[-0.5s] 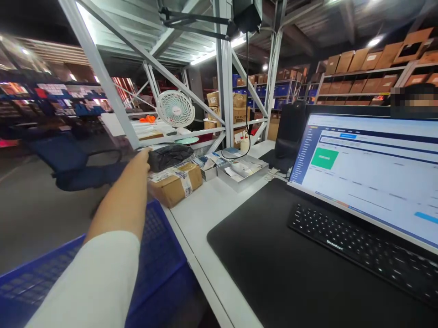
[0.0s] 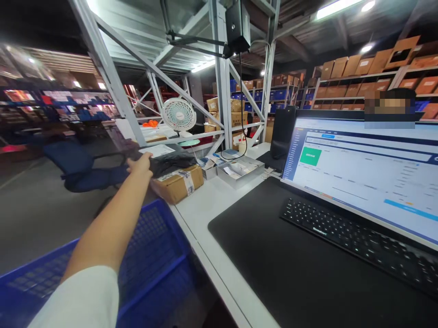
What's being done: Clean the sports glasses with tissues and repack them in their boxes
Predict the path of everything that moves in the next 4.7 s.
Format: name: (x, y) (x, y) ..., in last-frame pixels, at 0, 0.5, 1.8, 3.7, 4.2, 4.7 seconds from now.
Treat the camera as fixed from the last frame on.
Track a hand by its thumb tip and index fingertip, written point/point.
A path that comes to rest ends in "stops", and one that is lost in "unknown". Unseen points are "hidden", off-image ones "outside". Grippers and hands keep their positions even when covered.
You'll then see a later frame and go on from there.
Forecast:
dark gray plastic mailer bag: (166, 160) hidden (359, 282) (330, 250) (342, 273) (348, 258)

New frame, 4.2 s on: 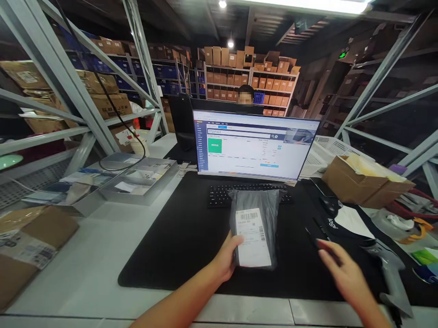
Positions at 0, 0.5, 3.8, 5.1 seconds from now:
dark gray plastic mailer bag: (254, 228) (254, 218) hidden hidden
left hand: (242, 235)/(244, 224) (248, 246)/(237, 214) unknown
right hand: (322, 251)/(320, 242) (267, 227)/(258, 216) (268, 235)/(255, 223) (268, 235)/(255, 223)

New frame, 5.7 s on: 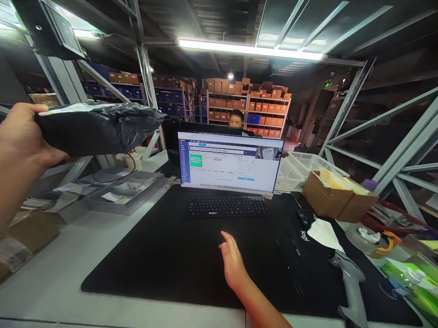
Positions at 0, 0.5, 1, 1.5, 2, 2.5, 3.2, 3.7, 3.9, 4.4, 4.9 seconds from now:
dark gray plastic mailer bag: (99, 128) (195, 218) (204, 238) (211, 240) (209, 242) (210, 239) (209, 236) (211, 238) (214, 232) (202, 257) (205, 244)
slim black utility knife: (292, 273) (292, 273) (292, 273) (292, 273) (288, 251) (218, 258) (292, 242) (278, 253) stops
left hand: (59, 112)/(70, 117) (168, 215)/(179, 211) (187, 219)/(195, 219) (202, 237)/(198, 242) (197, 232)/(195, 237) (199, 237)/(197, 238) (197, 233)/(196, 237) (213, 231)/(209, 234) (208, 228)/(204, 231) (187, 222)/(187, 221) (190, 242)/(176, 241)
right hand: (225, 243)/(220, 233) (226, 250)/(236, 222) (224, 241)/(233, 228) (283, 249)/(287, 242) (287, 267)/(289, 260) (224, 267)/(225, 254) (296, 246)/(300, 244) (211, 252)/(211, 240) (204, 246)/(205, 249) (218, 281)/(221, 289) (178, 272)/(185, 276)

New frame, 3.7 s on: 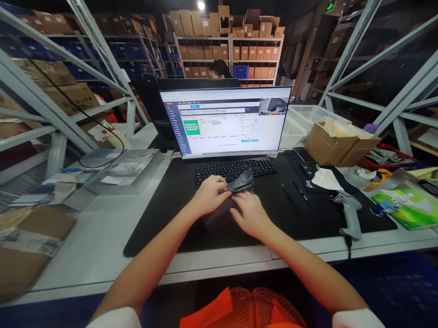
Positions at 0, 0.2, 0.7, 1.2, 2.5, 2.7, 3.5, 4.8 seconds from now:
dark gray plastic mailer bag: (229, 199) (232, 193) (225, 215) (225, 205) (208, 221) (205, 212) (237, 196) (233, 211)
silver box sleeve with glasses picture: hidden hidden (230, 206) (230, 206) (211, 216) (204, 214) (253, 194) (267, 182)
left hand: (231, 193)/(227, 196) (226, 191)/(222, 194) (203, 189)/(201, 189) (212, 205)/(197, 206) (213, 239)/(188, 217) (212, 233)/(182, 199) (226, 195)/(225, 202) (242, 197)/(239, 175)
right hand: (233, 210)/(231, 201) (225, 206)/(227, 208) (244, 230)/(249, 235) (209, 230)/(215, 231) (236, 228)/(230, 225) (229, 232)/(219, 213) (250, 210)/(259, 176) (288, 176)/(277, 173)

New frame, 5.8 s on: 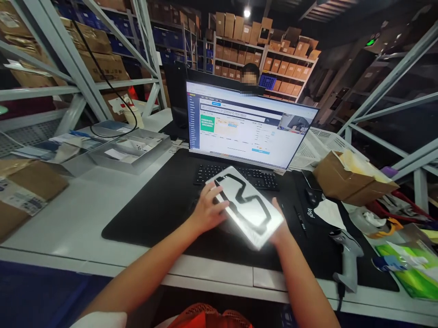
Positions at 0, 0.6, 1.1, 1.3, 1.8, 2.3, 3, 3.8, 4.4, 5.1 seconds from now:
silver box sleeve with glasses picture: (244, 206) (243, 197) (237, 201) (235, 205) (235, 199) (236, 199) (235, 199) (205, 183) (189, 190) (144, 189)
black glasses box with white lettering: hidden hidden hidden hidden hidden hidden (268, 209) (263, 200) (284, 189) (283, 191)
left hand: (226, 210)/(229, 202) (225, 206)/(218, 190) (215, 201)/(210, 169) (216, 192)/(211, 170) (213, 201)/(208, 167) (214, 202)/(206, 166) (217, 189)/(215, 179) (185, 172)/(186, 164) (186, 183)/(181, 167) (140, 191)/(126, 177)
right hand: (273, 196)/(253, 197) (271, 205)/(264, 195) (266, 199)/(252, 201) (263, 201)/(248, 207) (262, 201)/(252, 200) (264, 201)/(251, 199) (269, 203)/(265, 191) (285, 202)/(282, 189) (308, 201)/(301, 195) (303, 201)/(297, 198)

